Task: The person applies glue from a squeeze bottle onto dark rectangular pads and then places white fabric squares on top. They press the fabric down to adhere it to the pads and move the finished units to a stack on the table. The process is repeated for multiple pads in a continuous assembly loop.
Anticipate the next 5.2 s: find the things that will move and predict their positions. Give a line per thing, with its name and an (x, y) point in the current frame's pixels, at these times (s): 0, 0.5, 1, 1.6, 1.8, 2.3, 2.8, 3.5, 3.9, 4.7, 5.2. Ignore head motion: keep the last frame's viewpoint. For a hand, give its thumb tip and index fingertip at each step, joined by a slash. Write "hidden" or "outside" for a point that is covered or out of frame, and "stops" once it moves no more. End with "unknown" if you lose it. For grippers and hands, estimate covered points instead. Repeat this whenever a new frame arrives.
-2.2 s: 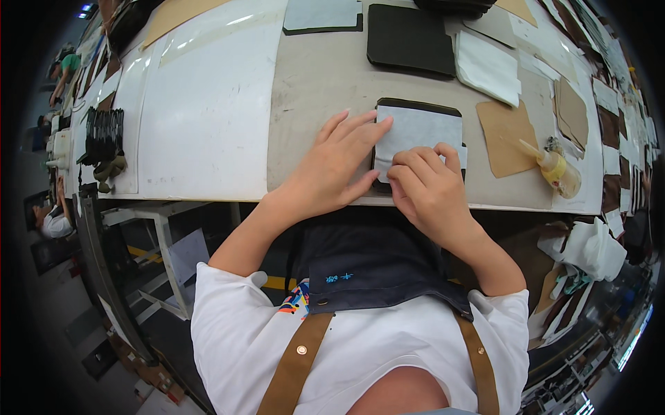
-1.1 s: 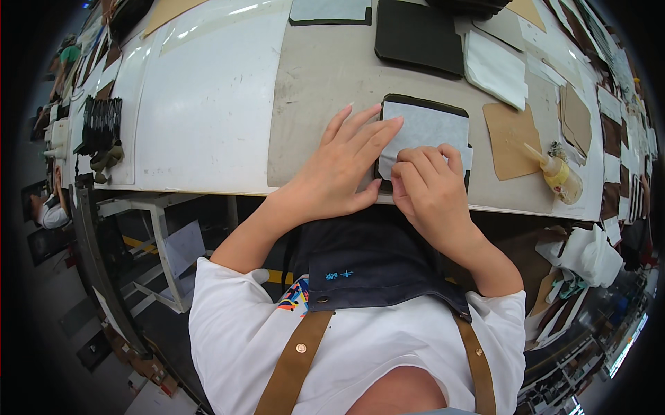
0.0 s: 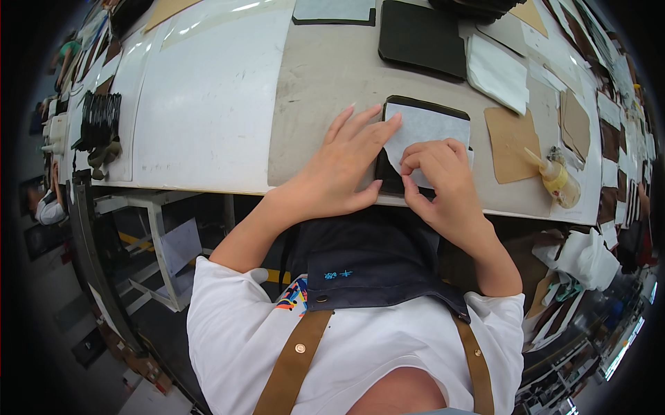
dark rectangular pad: (426, 144) (426, 144) (426, 144) (426, 144) (426, 144) (426, 144) (426, 144) (426, 144) (426, 144) (328, 66) (327, 64)
white fabric square: (428, 140) (424, 148) (424, 148) (424, 148) (424, 148) (424, 148) (424, 148) (424, 148) (424, 148) (327, 65) (325, 63)
left hand: (371, 180)/(404, 125) (345, 157)/(394, 127) (352, 160)/(397, 132) (444, 218)/(468, 148) (437, 227)/(468, 162) (372, 232)/(393, 166) (387, 184)/(396, 136) (381, 143)/(389, 102) (369, 133)/(368, 93) (288, 52)/(279, 47) (289, 43)/(284, 42)
right hand: (411, 179)/(412, 171) (390, 213)/(400, 153) (360, 264)/(359, 200) (507, 186)/(502, 165) (500, 182)/(496, 165) (459, 216)/(465, 200) (440, 190)/(447, 167) (439, 135)/(442, 116) (428, 120)/(429, 106) (567, 175)/(583, 168) (566, 188)/(570, 173)

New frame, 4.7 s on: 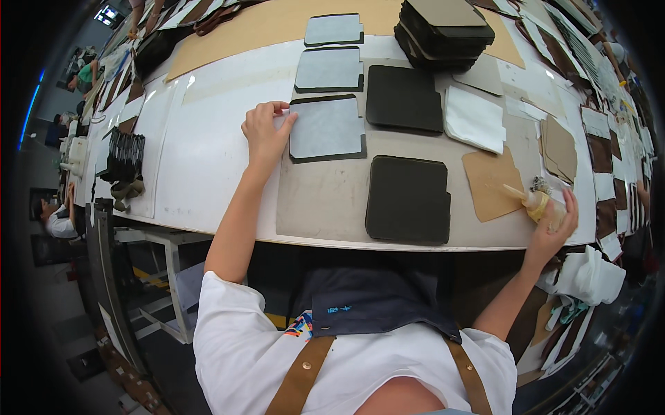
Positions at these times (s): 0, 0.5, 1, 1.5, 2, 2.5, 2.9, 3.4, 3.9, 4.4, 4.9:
glue squeeze bottle: (543, 209) (546, 210) (550, 210) (514, 207) (505, 211) (483, 213) (454, 207) (432, 192) (441, 164) (436, 192) (526, 176)
left hand: (293, 115)/(286, 110) (294, 107)/(290, 105) (343, 123)/(348, 117) (329, 120)/(337, 115) (326, 119)/(333, 115) stops
right hand: (551, 201)/(567, 190) (557, 213)/(560, 198) (566, 229)/(572, 197) (522, 214)/(544, 199) (504, 218)/(541, 203) (474, 223)/(523, 202) (440, 222)/(498, 195) (432, 212)/(486, 164) (458, 177)/(482, 126) (457, 204)/(470, 146) (562, 187)/(521, 151)

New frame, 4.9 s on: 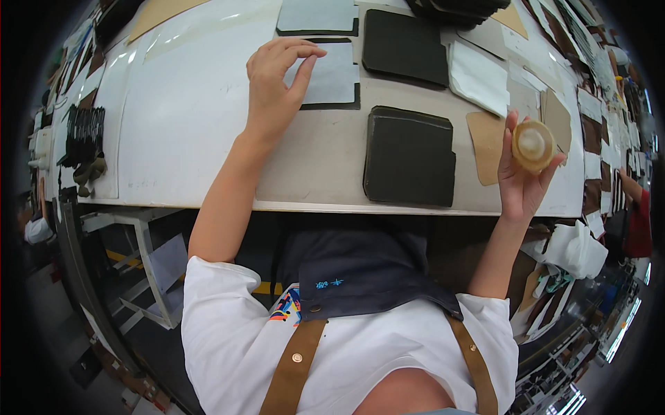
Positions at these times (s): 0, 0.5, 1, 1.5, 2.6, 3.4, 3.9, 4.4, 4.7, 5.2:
glue squeeze bottle: (533, 144) (531, 141) (530, 146) (531, 165) (530, 183) (526, 231) (498, 259) (471, 260) (437, 257) (528, 219)
right hand: (566, 160)/(524, 118) (551, 151)/(554, 118) (541, 155)/(551, 118) (540, 186)/(557, 133) (535, 209)/(555, 148) (543, 255)/(550, 213) (482, 283)/(531, 255) (438, 284)/(512, 260) (401, 288)/(481, 260) (543, 244)/(544, 215)

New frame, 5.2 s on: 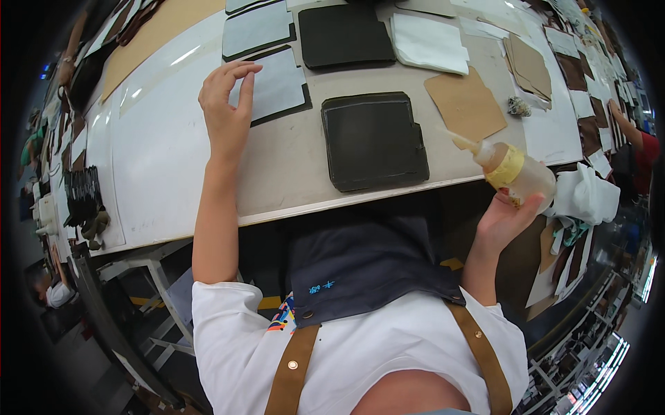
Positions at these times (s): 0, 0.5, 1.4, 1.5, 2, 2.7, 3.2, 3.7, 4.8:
glue squeeze bottle: (516, 173) (495, 180) (531, 154) (523, 144) (519, 137) stops
white fabric square: (429, 43) (429, 43) (429, 43) (429, 43) (429, 43) (530, 25) (435, 52) (411, 70) (377, 144)
right hand: (541, 197)/(538, 166) (509, 200)/(532, 173) (555, 177)/(545, 153) (544, 163)/(537, 148) (435, 75)/(436, 60) (546, 53)/(539, 46) (422, 126)/(425, 118) (472, 62)/(429, 56) (406, 135)/(414, 134)

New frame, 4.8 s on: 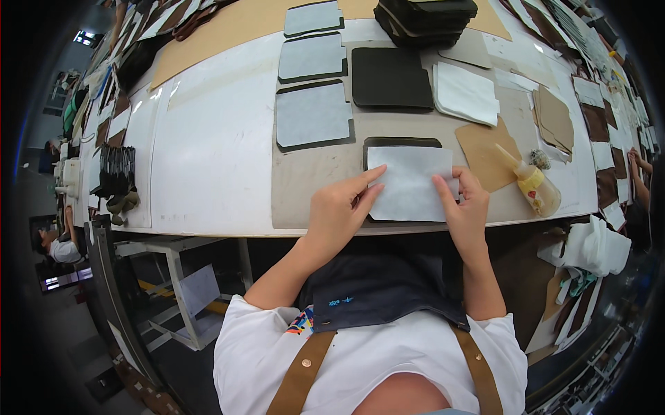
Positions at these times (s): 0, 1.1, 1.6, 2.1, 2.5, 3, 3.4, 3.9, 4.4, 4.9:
left hand: (378, 188)/(380, 168) (375, 185)/(374, 163) (375, 188)/(372, 166) (369, 185)/(371, 165) (370, 183)/(371, 165) (362, 194)/(366, 158) (395, 208)/(398, 156) (377, 261)/(382, 197) (392, 250)/(396, 213) (345, 206)/(348, 212)
right hand: (435, 179)/(443, 178) (436, 178)/(437, 161) (436, 178)/(438, 164) (437, 179)/(437, 163) (436, 182)/(437, 164) (449, 185)/(453, 158) (410, 202)/(413, 156) (417, 257)/(425, 204) (418, 224)/(422, 215) (420, 218)/(426, 219)

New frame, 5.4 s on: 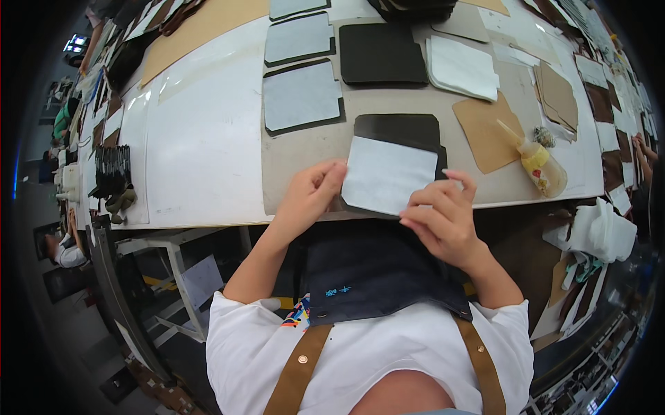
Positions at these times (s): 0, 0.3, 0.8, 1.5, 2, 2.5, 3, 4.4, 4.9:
glue squeeze bottle: (541, 169) (541, 169) (541, 169) (541, 169) (541, 169) (574, 169) (572, 174) (505, 169) (480, 168)
dark rectangular pad: (391, 177) (324, 112) (245, 18) (245, 15) stops
white fabric square: (389, 176) (323, 112) (245, 18) (245, 14) stops
left hand: (350, 172)/(354, 181) (286, 97)/(285, 97) (217, 22)/(219, 24) (270, 28)/(251, 19) (302, 72)/(291, 43) (271, 42)/(254, 34) (271, 32)/(249, 25) (245, 67)/(250, 57) (244, 66)/(251, 58)
right hand: (406, 217)/(414, 215) (450, 178)/(452, 172) (453, 171)/(455, 167) (456, 173)/(460, 166) (554, 174)/(561, 162) (579, 191)/(570, 170) (582, 198)/(575, 178) (500, 178)/(539, 157) (476, 182)/(526, 156)

